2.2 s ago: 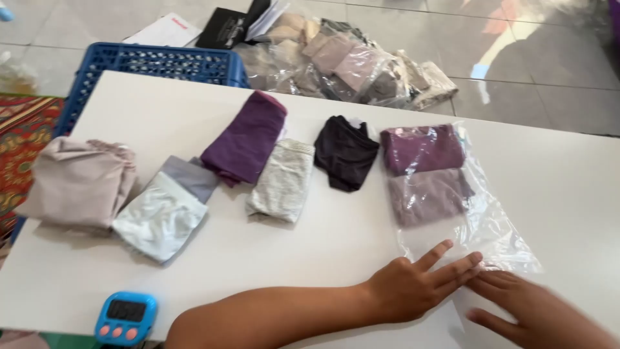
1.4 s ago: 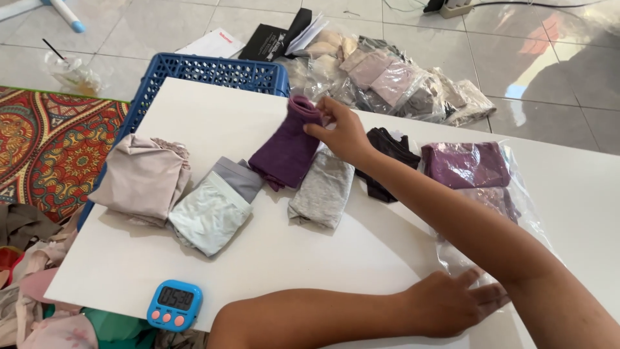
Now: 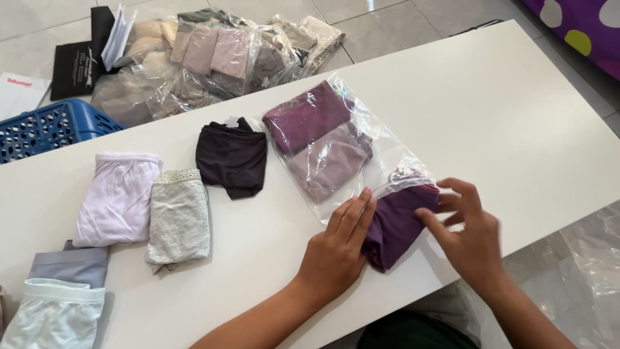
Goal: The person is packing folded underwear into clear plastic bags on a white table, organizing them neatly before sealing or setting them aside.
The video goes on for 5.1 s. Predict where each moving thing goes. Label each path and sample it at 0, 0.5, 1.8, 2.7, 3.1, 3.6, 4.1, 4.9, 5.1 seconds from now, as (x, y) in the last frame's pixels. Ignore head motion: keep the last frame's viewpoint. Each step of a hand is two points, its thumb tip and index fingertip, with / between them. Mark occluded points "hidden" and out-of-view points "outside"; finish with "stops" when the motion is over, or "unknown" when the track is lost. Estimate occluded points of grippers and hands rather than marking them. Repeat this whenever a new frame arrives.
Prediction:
dark purple folded underwear: (397, 223) (378, 191) (351, 203) (341, 201) (335, 194) (332, 193) (332, 193) (328, 195) (340, 183)
clear plastic bag with purple and mauve underwear: (341, 157) (339, 153) (332, 164) (365, 178) (368, 179) (367, 183) (367, 183) (372, 197) (377, 214)
left hand: (356, 239)/(374, 200) (353, 234)/(393, 210) (378, 256)/(375, 238) (308, 196)/(292, 194) (363, 234)/(339, 170) (360, 234)/(335, 172) (357, 233)/(331, 171) (337, 249)/(349, 185) (344, 225)/(334, 163)
right hand: (418, 216)/(441, 186) (371, 232)/(353, 199) (323, 174)/(299, 124) (376, 127)/(394, 115) (376, 194)/(368, 146) (360, 196)/(350, 145) (367, 203)/(352, 147) (385, 233)/(376, 179) (399, 215)/(396, 175)

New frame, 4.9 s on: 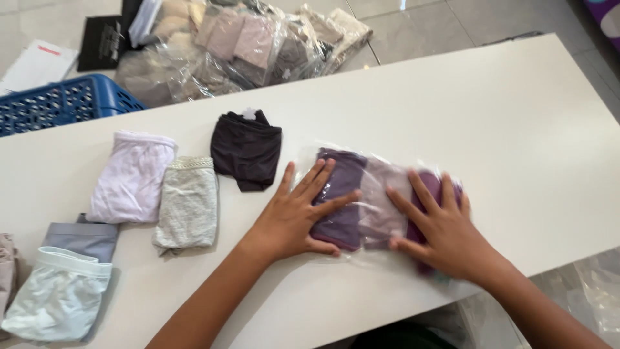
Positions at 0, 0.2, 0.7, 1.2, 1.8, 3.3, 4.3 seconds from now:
dark purple folded underwear: (337, 199) (350, 189) (345, 195) (348, 192) (353, 197) (353, 200) (352, 193)
clear plastic bag with purple and mauve underwear: (382, 207) (384, 224) (382, 233) (387, 219) (390, 216) (388, 227) (384, 223)
left hand: (340, 254)/(360, 192) (350, 232)/(348, 168) (361, 235)/(334, 173) (335, 157)/(324, 140) (343, 157)/(339, 159) (336, 159)/(335, 161) (307, 180)/(307, 178)
right hand: (391, 244)/(388, 188) (407, 228)/(409, 187) (340, 227)/(328, 169) (344, 137)/(345, 131) (346, 152)/(347, 148) (349, 146)/(348, 149) (353, 142)/(351, 145)

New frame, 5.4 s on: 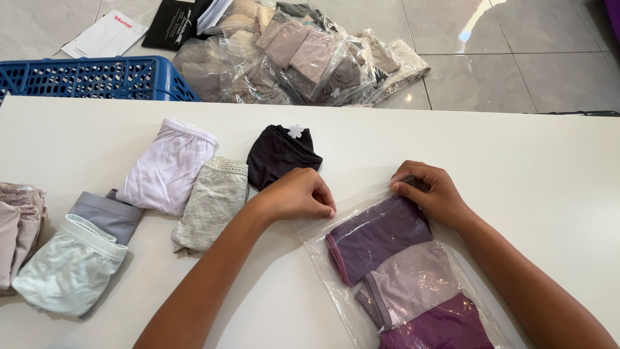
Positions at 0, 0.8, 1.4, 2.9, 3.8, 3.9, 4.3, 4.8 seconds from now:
left hand: (329, 215)/(333, 215) (330, 213)/(333, 215) (330, 216)/(332, 216) (330, 211)/(330, 217) (335, 215)/(329, 217) (344, 201)/(332, 207) (359, 192)/(347, 193) (372, 203)/(353, 190)
right hand: (391, 186)/(389, 187) (390, 185)/(388, 186) (390, 184)/(388, 186) (389, 185)/(388, 186) (381, 218)/(383, 168) (363, 290)/(357, 218) (350, 314)/(345, 251) (349, 310)/(346, 249)

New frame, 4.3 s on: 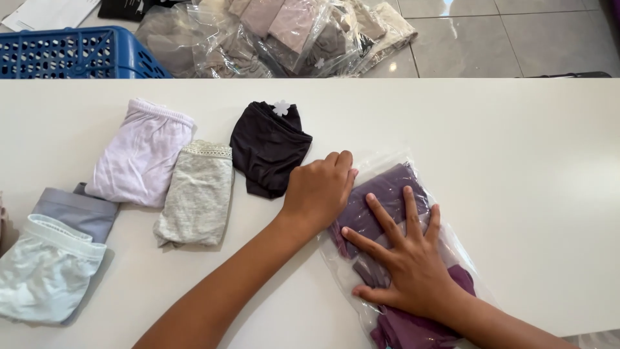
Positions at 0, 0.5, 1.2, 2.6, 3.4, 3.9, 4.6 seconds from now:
dark purple folded underwear: (378, 208) (377, 208) (362, 201) (342, 240) (345, 240) (334, 225) (342, 225)
clear plastic bag with purple and mauve underwear: (402, 260) (396, 261) (386, 257) (392, 231) (386, 232) (387, 216) (392, 225)
left hand: (354, 170)/(341, 171) (368, 180)/(347, 167) (347, 168)/(335, 179) (463, 298)/(442, 232) (443, 322)/(399, 230) (403, 319)/(358, 239) (312, 224)/(308, 211)
right hand: (350, 293)/(343, 231) (349, 290)/(343, 229) (337, 264)/(334, 212) (433, 286)/(437, 231) (420, 283)/(420, 225) (377, 298)/(367, 252) (464, 225)/(453, 206)

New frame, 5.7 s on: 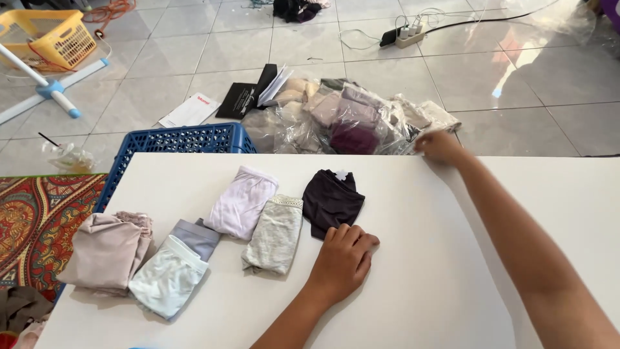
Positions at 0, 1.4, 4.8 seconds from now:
left hand: (366, 252)/(375, 245) (346, 236)/(346, 201) (306, 201)/(308, 188)
right hand: (415, 149)/(414, 148) (435, 128)/(434, 119) outside

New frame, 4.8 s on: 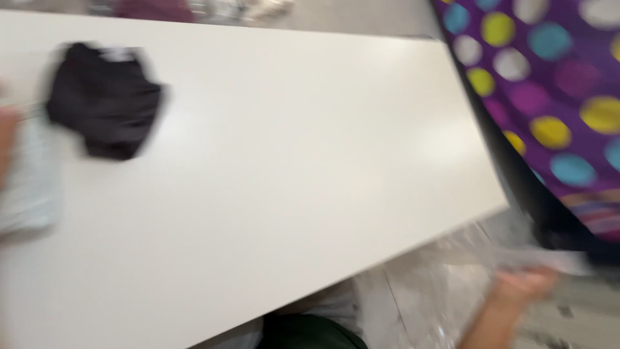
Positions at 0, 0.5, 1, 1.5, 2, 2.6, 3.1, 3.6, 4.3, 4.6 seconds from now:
empty clear plastic bag: (538, 262) (260, 129) (226, 111) (222, 110) (217, 89) (228, 91) (242, 105) (247, 104) (246, 98) (236, 96)
left hand: (57, 117)/(53, 95) (254, 215)/(254, 177) (237, 199)/(239, 199) (190, 166)/(205, 182) (170, 158)/(195, 156) (200, 164)/(220, 146) (203, 165)/(202, 145) (205, 154)/(199, 133) (205, 163)/(201, 141) (213, 163)/(219, 142)
right hand: (552, 263)/(554, 261) (291, 184)/(269, 189) (259, 201)/(254, 196) (278, 159)/(274, 164) (300, 122)/(301, 109) (309, 127)/(296, 109) (306, 126)/(298, 113) (307, 123)/(301, 109) (300, 131)/(298, 113) (301, 135)/(293, 109)

